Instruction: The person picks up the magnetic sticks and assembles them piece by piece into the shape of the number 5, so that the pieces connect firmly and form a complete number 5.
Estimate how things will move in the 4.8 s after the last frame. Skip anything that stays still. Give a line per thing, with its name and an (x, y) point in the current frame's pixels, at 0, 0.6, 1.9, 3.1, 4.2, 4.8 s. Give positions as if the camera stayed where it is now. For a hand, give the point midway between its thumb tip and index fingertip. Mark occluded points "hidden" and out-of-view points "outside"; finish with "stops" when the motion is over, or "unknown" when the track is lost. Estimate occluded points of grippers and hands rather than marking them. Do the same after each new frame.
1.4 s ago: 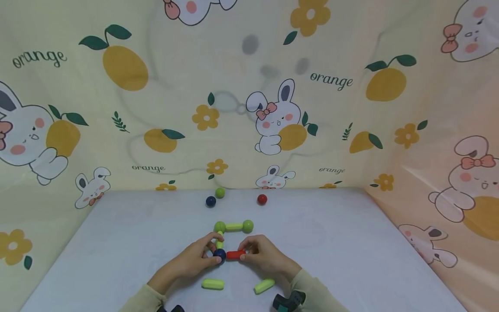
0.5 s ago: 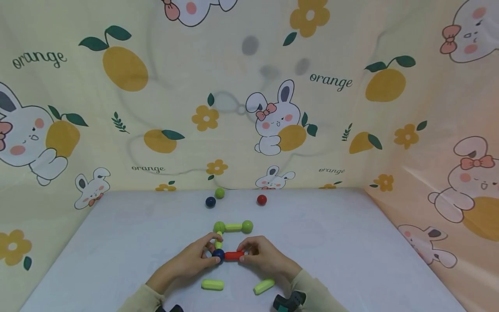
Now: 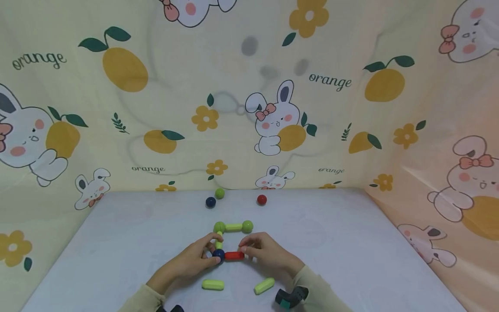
red magnetic ball: (261, 200) (261, 200) (261, 200) (265, 211) (263, 230) (256, 242)
right hand: (244, 247) (261, 214) (268, 196) (268, 212) (267, 232) (260, 243)

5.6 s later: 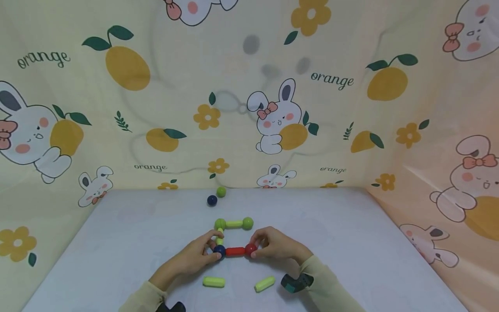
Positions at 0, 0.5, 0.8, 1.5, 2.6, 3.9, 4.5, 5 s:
light green magnetic stick: (264, 283) (264, 283) (264, 283) (264, 283) (264, 283) (255, 271) (249, 263) (249, 261)
right hand: (255, 250) (253, 247) (252, 246) (252, 244) (265, 269) (257, 272) (253, 261) (251, 261)

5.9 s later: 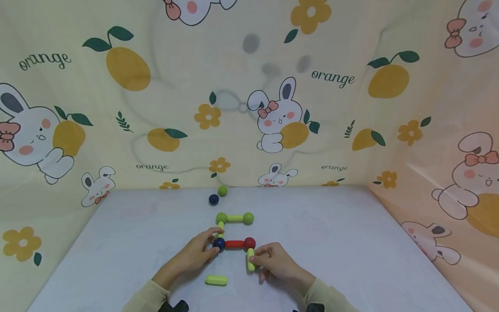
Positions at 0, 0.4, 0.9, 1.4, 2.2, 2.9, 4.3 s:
right hand: (253, 259) (253, 258) (253, 258) (253, 258) (260, 245) (260, 231) (257, 240)

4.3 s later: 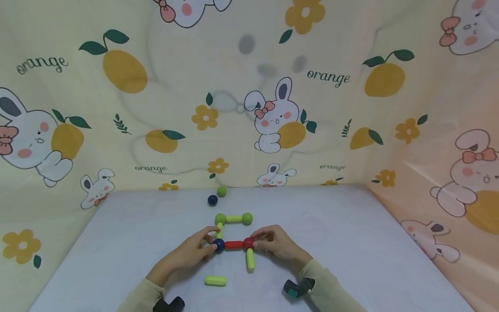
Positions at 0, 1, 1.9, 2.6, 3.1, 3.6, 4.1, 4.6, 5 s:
dark blue magnetic ball: (212, 200) (212, 200) (211, 204) (205, 208) (211, 212) (224, 230) (236, 252) (243, 269) (246, 275)
left hand: (224, 237) (212, 201) (218, 204) (212, 207) (219, 211) (233, 229) (245, 252) (252, 271) (254, 276)

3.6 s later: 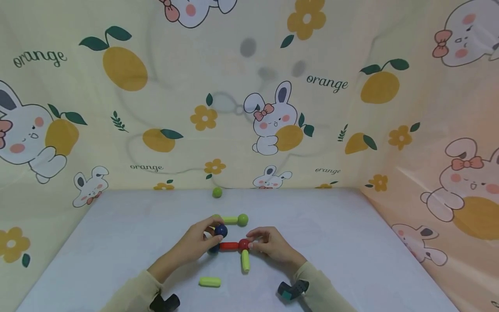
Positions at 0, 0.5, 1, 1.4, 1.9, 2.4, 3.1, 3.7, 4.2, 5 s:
dark blue magnetic ball: (221, 231) (232, 253) (239, 270) (242, 275) (246, 277) stops
left hand: (229, 230) (242, 253) (248, 271) (250, 277) (252, 278) (251, 278) (250, 274) (231, 255) (218, 267) (211, 279)

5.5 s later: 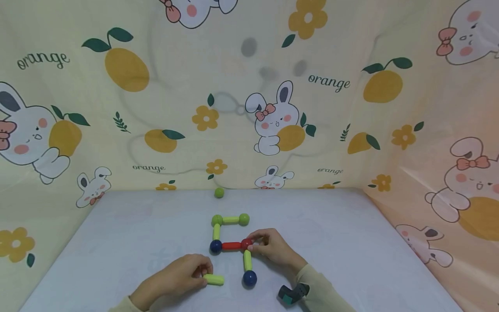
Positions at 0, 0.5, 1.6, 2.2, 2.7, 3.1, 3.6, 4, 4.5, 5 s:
light green magnetic stick: (214, 279) (219, 277) (229, 280) stops
left hand: (213, 280) (219, 279) (231, 283) (233, 282) (233, 280) (233, 279) (232, 275) (227, 265) (218, 239) (215, 214)

